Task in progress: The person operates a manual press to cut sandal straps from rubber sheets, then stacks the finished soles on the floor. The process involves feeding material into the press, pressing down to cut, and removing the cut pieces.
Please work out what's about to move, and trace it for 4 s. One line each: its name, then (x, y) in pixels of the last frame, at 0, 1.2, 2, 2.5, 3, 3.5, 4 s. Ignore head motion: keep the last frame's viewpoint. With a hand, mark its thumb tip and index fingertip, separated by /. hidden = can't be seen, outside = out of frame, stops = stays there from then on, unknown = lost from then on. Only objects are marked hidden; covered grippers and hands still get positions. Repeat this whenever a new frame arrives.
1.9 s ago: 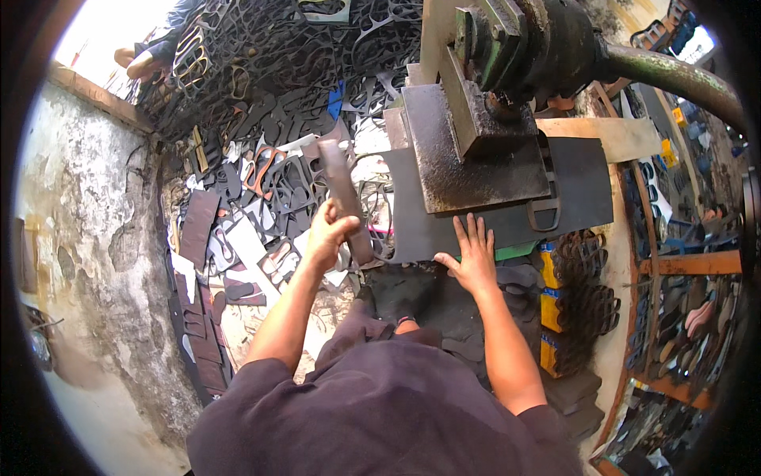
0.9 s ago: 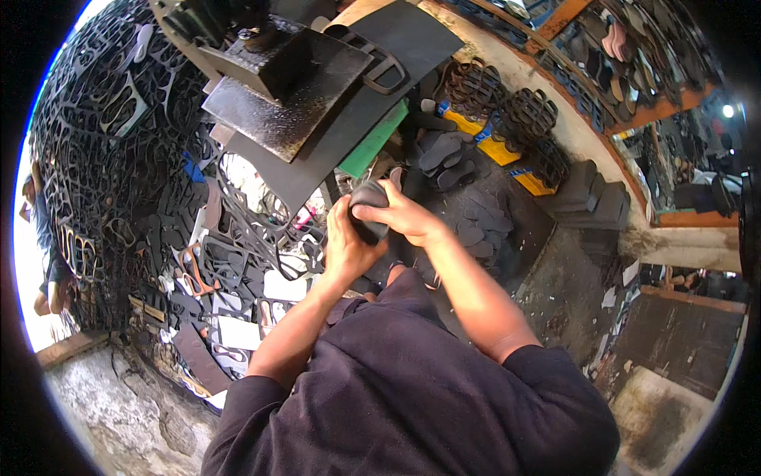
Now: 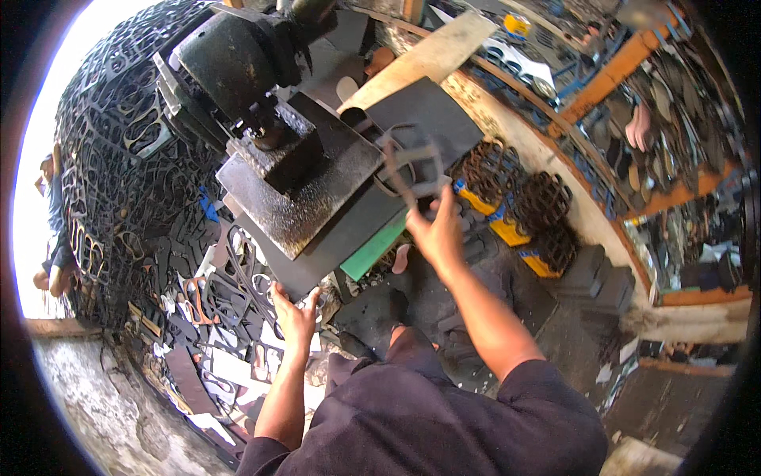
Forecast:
metal sole-shaped cutting die: (411, 164) (406, 128) stops
metal sole-shaped cutting die: (360, 125) (290, 267) (317, 244) (318, 242) (345, 236) hidden hidden
black rubber sheet: (351, 226) (350, 242) (365, 218) (370, 215) (377, 203) (371, 126) (361, 220)
left hand: (318, 291)/(273, 281) (294, 282)/(298, 277) (297, 248)/(283, 232) (296, 245)/(283, 232) (266, 266)/(265, 262) (239, 243)/(234, 234) (539, 25)/outside
right hand: (406, 217)/(440, 187) (313, 308)/(315, 285) (353, 286)/(358, 246) (353, 282)/(357, 241) (367, 237)/(375, 204) (364, 200)/(375, 174) unknown

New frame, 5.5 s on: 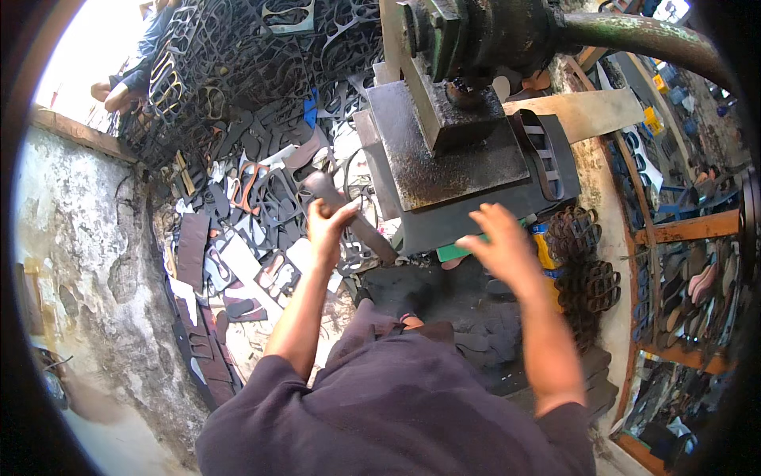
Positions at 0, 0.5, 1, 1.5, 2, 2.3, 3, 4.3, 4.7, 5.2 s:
metal sole-shaped cutting die: (539, 155) (539, 155) (539, 155) (539, 155) (539, 155) (539, 155) (539, 155) (381, 200) (395, 196) (402, 211)
metal sole-shaped cutting die: (348, 217) (370, 254) (434, 315) (379, 253) (381, 252) (459, 239) (549, 151) (536, 166) stops
black rubber sheet: (470, 220) (470, 220) (470, 220) (470, 220) (470, 220) (470, 220) (488, 211) (464, 223) stops
black cut rubber sole: hidden (375, 246) (445, 318) (428, 325) hidden hidden hidden hidden hidden hidden
left hand: (350, 205)/(338, 195) (381, 283)/(366, 217) (425, 334)/(453, 300) (385, 270)/(380, 225) (396, 267)/(384, 222) (444, 251)/(416, 206) (423, 249)/(391, 218) (365, 207)/(370, 199) (373, 205)/(377, 200) (378, 206)/(372, 194)
right hand: (490, 223)/(506, 192) (363, 257)/(382, 225) (465, 312)/(460, 298) (453, 341)/(452, 338) (441, 342)/(447, 342) (442, 290)/(499, 271) (543, 174)/(564, 158) (382, 264)/(396, 257) (387, 238)/(401, 231) (406, 270)/(429, 238)

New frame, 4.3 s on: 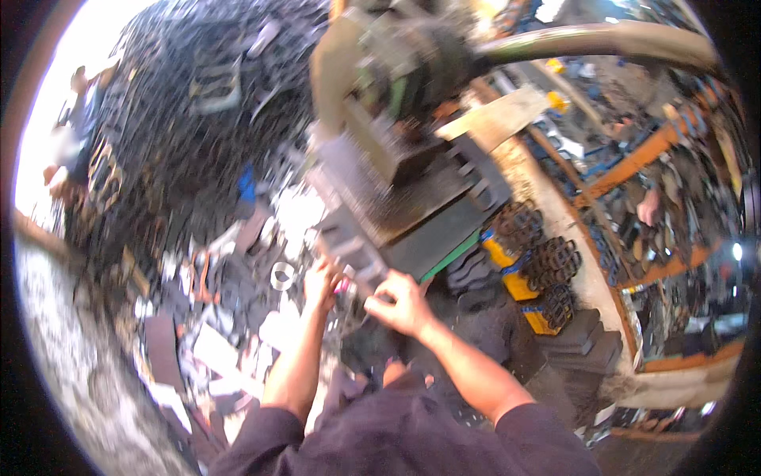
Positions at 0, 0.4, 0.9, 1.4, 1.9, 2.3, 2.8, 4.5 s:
metal sole-shaped cutting die: (353, 250) (362, 244) (373, 256) (372, 257) (380, 249) (414, 241) hidden (336, 277)
black rubber sheet: (434, 238) (434, 238) (434, 238) (434, 238) (445, 237) (456, 192) (495, 160) (495, 160)
left hand: (338, 262)/(339, 254) (346, 257)/(347, 253) (353, 255)/(342, 247) (351, 258)/(343, 246) (360, 247)/(350, 236) (318, 239)/(322, 236) (458, 105)/(441, 86) (365, 247)/(346, 243)
right hand: (375, 304)/(385, 294) (370, 282)/(380, 271) (395, 306)/(407, 270) (397, 306)/(405, 274) (424, 281)/(433, 253) (435, 239)/(446, 218) (485, 202)/(493, 192) unknown

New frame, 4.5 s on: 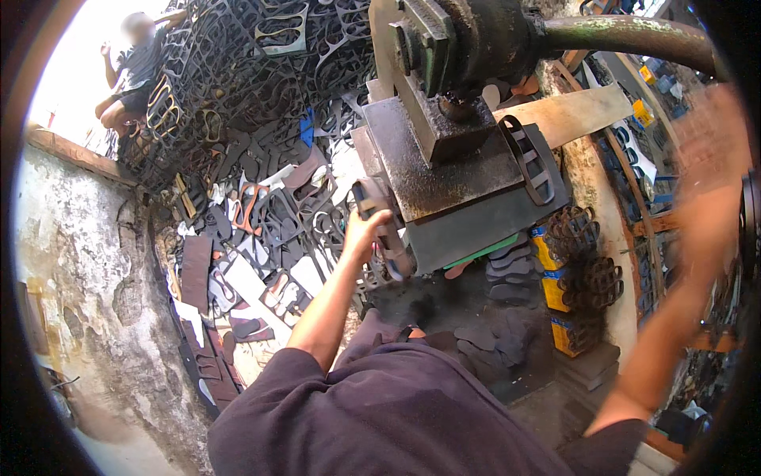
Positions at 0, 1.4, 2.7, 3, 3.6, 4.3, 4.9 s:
metal sole-shaped cutting die: (383, 228) (567, 179) stops
metal sole-shaped cutting die: (527, 159) (546, 154) (416, 221) (416, 221) (440, 216) (445, 216) (482, 215)
black rubber sheet: (470, 231) (500, 227) (495, 241) (495, 241) (505, 227) (505, 225) (537, 194)
left hand: (417, 209)/(404, 199) (443, 219)/(432, 210) (403, 243)/(408, 239) (400, 240)/(408, 238) (408, 160)/(408, 151) (410, 165)/(411, 159) (385, 196)/(390, 191)

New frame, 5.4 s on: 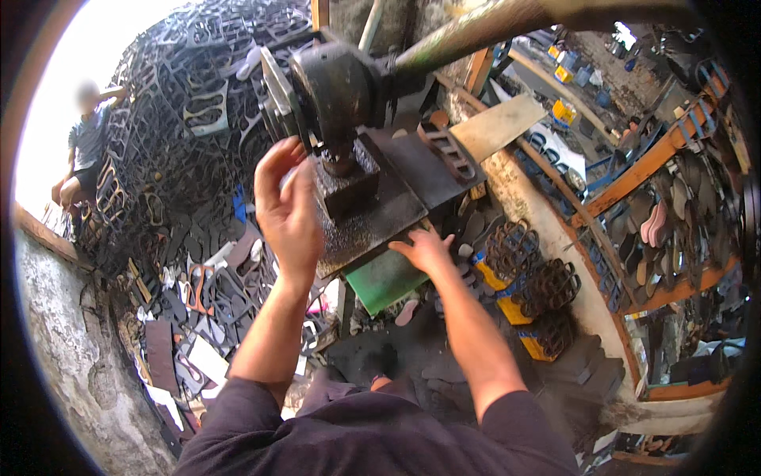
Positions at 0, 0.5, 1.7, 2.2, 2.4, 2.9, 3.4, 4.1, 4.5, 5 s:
metal sole-shaped cutting die: (448, 151) (448, 151) (448, 151) (448, 151) (448, 151) (448, 151) (448, 151) (429, 183) (441, 218) (289, 290)
metal sole-shaped cutting die: hidden hidden (316, 267) (306, 268) (280, 284) (330, 251) (466, 172) (446, 162) stops
black rubber sheet: (426, 176) hidden (399, 258) (386, 256) (382, 260) (408, 256) (396, 275) (393, 268) (371, 280) (377, 275)
long metal press lever: (511, 21) (540, 75) (579, 5) (480, 28) stops
left hand: (308, 165)/(293, 144) (595, 95)/(575, 74) (313, 273)/(290, 271) (330, 277)/(289, 263) (288, 291)/(277, 280) (379, 286)/(311, 255) (312, 351)/(307, 345) (328, 298)/(297, 294) (327, 312)/(313, 304) (299, 298)/(305, 292)
right hand: (397, 240)/(411, 231) (664, 71)/(679, 101) unknown

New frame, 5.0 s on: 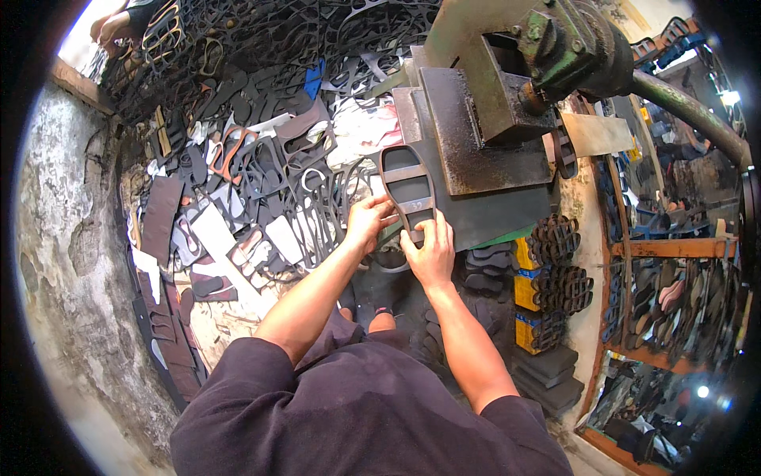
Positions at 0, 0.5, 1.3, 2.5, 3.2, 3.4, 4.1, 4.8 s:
metal sole-shaped cutting die: (410, 193) (419, 200) (424, 199) hidden hidden hidden (413, 193) (415, 214)
black rubber sheet: (493, 217) (493, 217) (493, 217) (545, 143) (521, 217) stops
long metal press lever: (696, 115) (696, 115) (696, 115) hidden (671, 199) (544, 175) (594, 138) (652, 92)
left hand: (389, 202)/(393, 197) (406, 194)/(392, 179) (408, 193)/(399, 176) (383, 139)/(372, 135) (685, 257)/(686, 244) (551, 249)/(564, 238) (411, 215)/(378, 196) (410, 257)/(379, 186)
right hand: (406, 236)/(422, 228) (418, 259)/(451, 226) (430, 259)/(449, 230) (491, 189)/(502, 180) (691, 285)/(698, 293) (527, 249)/(553, 250) unknown

